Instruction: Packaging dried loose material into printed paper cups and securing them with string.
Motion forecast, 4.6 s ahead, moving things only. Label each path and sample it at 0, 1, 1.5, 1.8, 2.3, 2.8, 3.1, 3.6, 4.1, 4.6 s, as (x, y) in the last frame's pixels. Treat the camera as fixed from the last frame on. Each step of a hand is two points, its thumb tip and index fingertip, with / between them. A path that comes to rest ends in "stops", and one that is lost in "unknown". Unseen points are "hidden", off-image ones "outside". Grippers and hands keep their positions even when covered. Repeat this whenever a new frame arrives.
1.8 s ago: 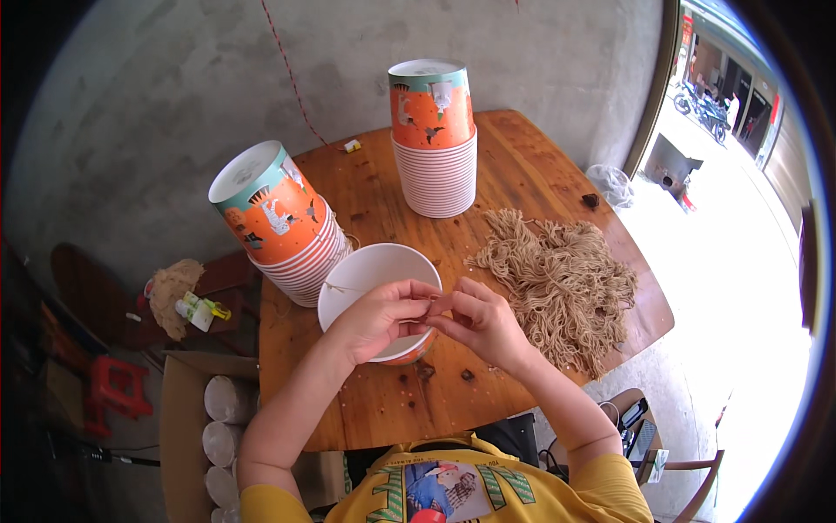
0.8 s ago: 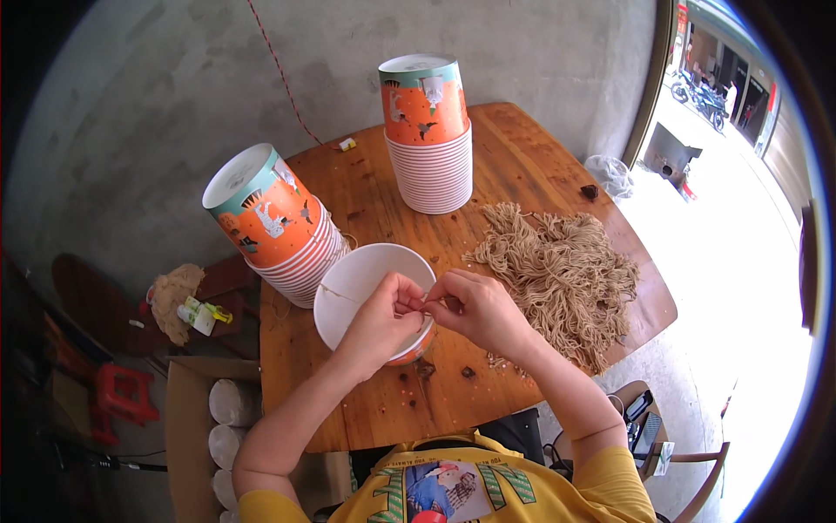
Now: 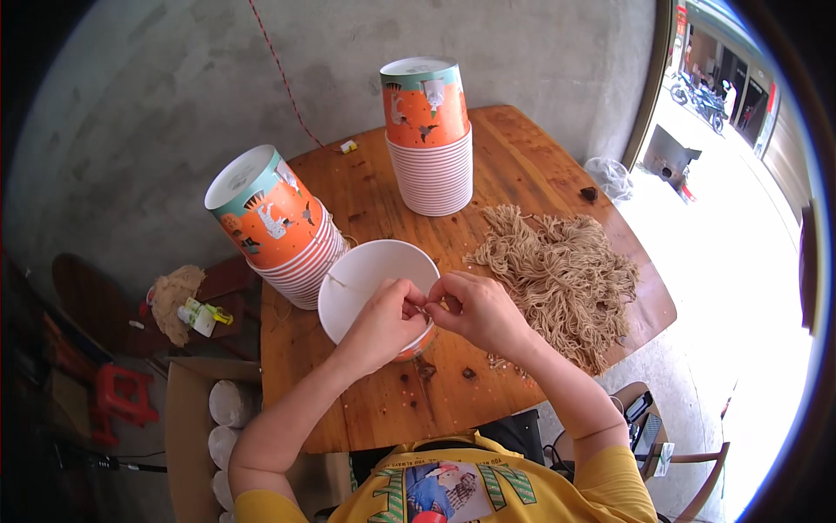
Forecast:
left hand: (424, 315)/(421, 302) (422, 310)/(415, 307) (420, 315)/(414, 306) (423, 311)/(414, 298) (420, 312)/(411, 295) (412, 303)/(408, 295) (412, 304)/(408, 296) (417, 299)/(410, 297) (424, 307)/(417, 301) (425, 311)/(416, 299)

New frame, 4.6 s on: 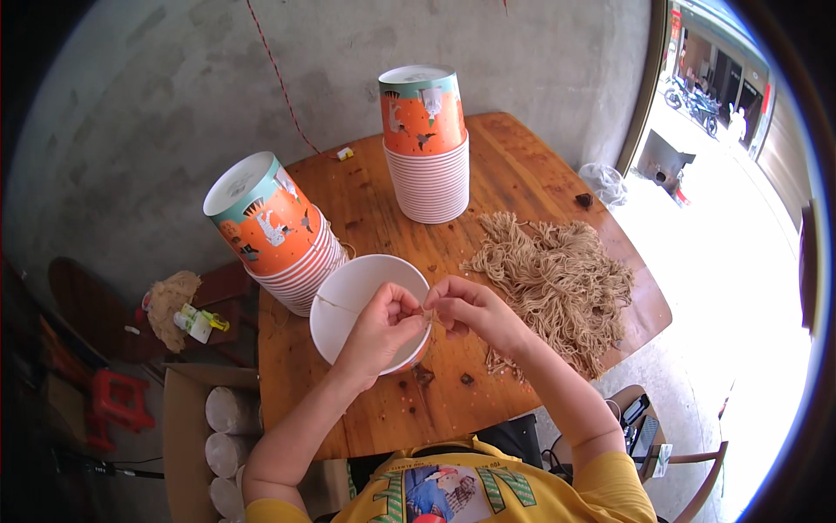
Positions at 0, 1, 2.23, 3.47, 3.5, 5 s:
orange printed paper cup: (371, 314) (370, 314) (370, 313) (387, 313) (390, 315) (269, 204)
piece of jute string: (368, 314) (370, 311) (371, 301) (410, 335) (412, 335) hidden
left hand: (424, 318)/(414, 306) (419, 320)/(415, 315) (420, 317)/(416, 314) (408, 358)/(398, 359) (408, 362)/(398, 362) (275, 255)/(224, 218)
right hand: (437, 307)/(429, 309) (439, 315)/(437, 310) (439, 322)/(444, 313) (426, 325)/(423, 319) (427, 322)/(425, 317) (416, 113)/(419, 84)

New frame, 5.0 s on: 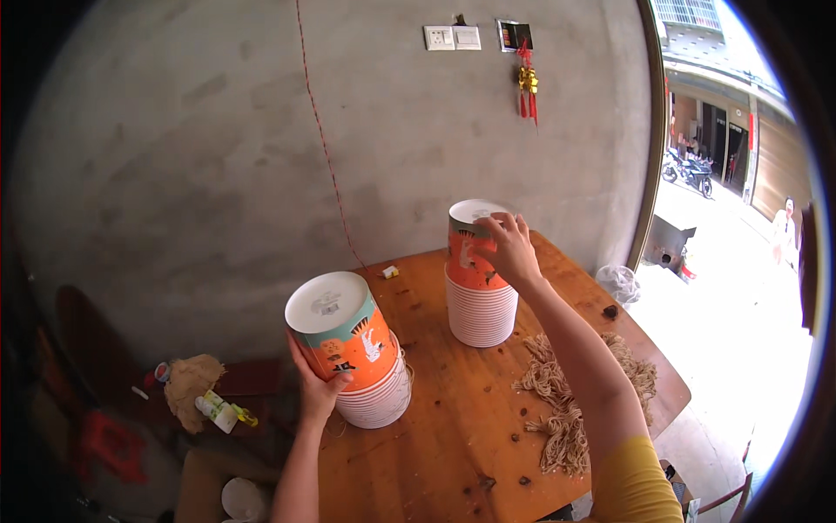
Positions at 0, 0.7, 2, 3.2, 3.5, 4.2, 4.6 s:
orange printed paper cup: (479, 245) (480, 227) (453, 410) (458, 416) (458, 416) (451, 413) (448, 409)
piece of jute string: hidden hidden (531, 412) (496, 480) (496, 474) (477, 448) (481, 439)
left hand: (350, 381)/(284, 332) (346, 369)/(285, 329) (484, 453)/(483, 426) (495, 488)/(491, 485) (489, 472)/(489, 464) (473, 450)/(481, 429) (473, 436)/(476, 428)
right hand: (474, 249)/(477, 221) (482, 195)/(485, 188) (532, 413)/(540, 409) (503, 479)/(496, 476) (499, 472)/(497, 474) (487, 443)/(497, 444) (483, 439)/(490, 438)

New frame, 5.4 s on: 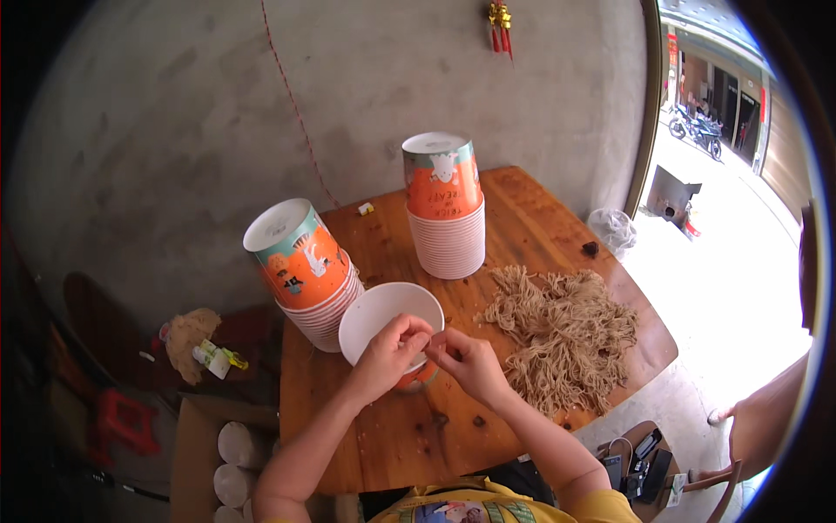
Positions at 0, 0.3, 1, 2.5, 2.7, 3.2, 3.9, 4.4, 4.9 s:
orange printed paper cup: (392, 336) (395, 341) (407, 348) stops
piece of jute string: (428, 345) (432, 345) (453, 340) (456, 370) (452, 370) (465, 359) (468, 358) (458, 357) (455, 360)
left hand: (424, 341)/(424, 331) (433, 354)/(433, 332) (449, 360)/(450, 359) (458, 358)/(463, 356) (453, 357)/(457, 354) (450, 355)/(452, 354) (450, 359)/(453, 350) (451, 361)/(449, 345) (447, 364)/(444, 356)
right hand: (431, 353)/(437, 347) (435, 344)/(434, 347) (426, 324)/(420, 326) (444, 388)/(448, 381) (458, 385)/(448, 382) (471, 365)/(478, 350) (485, 343)/(481, 342) (457, 363)/(463, 356) (460, 365)/(465, 359)

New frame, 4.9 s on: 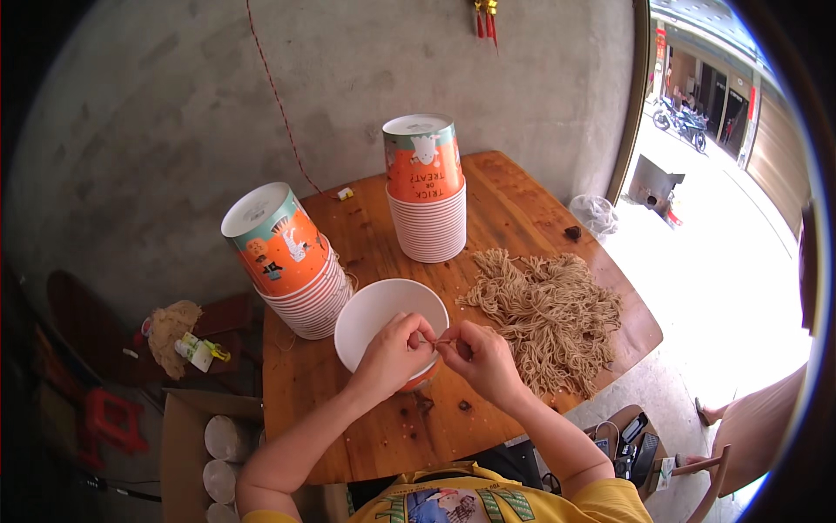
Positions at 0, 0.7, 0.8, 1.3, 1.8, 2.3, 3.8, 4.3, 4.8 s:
left hand: (429, 346)/(426, 339) (428, 351)/(424, 346) (430, 353)/(426, 347) (437, 350)/(432, 317) (439, 346)/(431, 314) (438, 348)/(435, 312) (431, 350)/(432, 347) (433, 351)/(429, 337) (431, 352)/(427, 339)
right hand: (442, 347)/(448, 342) (441, 363)/(445, 358) (440, 361)/(446, 357) (444, 345)/(451, 344) (453, 352)/(450, 342) (448, 347)/(449, 341) (454, 344)/(452, 342) (447, 358)/(448, 343) (454, 360)/(459, 354)

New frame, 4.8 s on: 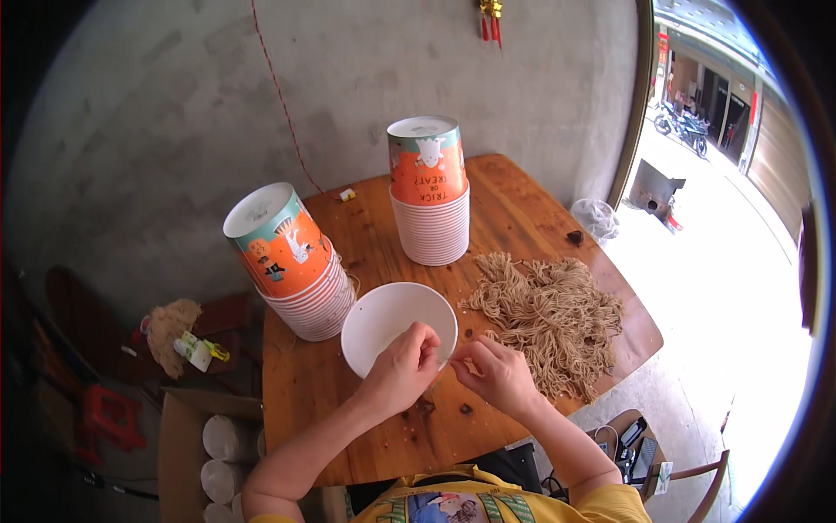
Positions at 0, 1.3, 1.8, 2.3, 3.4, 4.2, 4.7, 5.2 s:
orange printed paper cup: (398, 335) (414, 335) (412, 334) (409, 334) (421, 336) (396, 334) stops
piece of jute string: (447, 361) (432, 365) (422, 355) (416, 360) (385, 328) stops
left hand: (435, 356)/(431, 342) (410, 392)/(403, 381) (410, 376)/(404, 373) (407, 395)/(411, 381) (419, 365)/(420, 344) (392, 361)/(404, 337) (400, 361)/(406, 340) (406, 366)/(412, 340)
right hand: (457, 364)/(462, 358) (438, 353)/(442, 347) (434, 341)/(436, 338) (429, 339)/(434, 338) (569, 301)/(565, 304) (441, 364)/(436, 354) (434, 364)/(438, 364) (433, 362)/(441, 362)

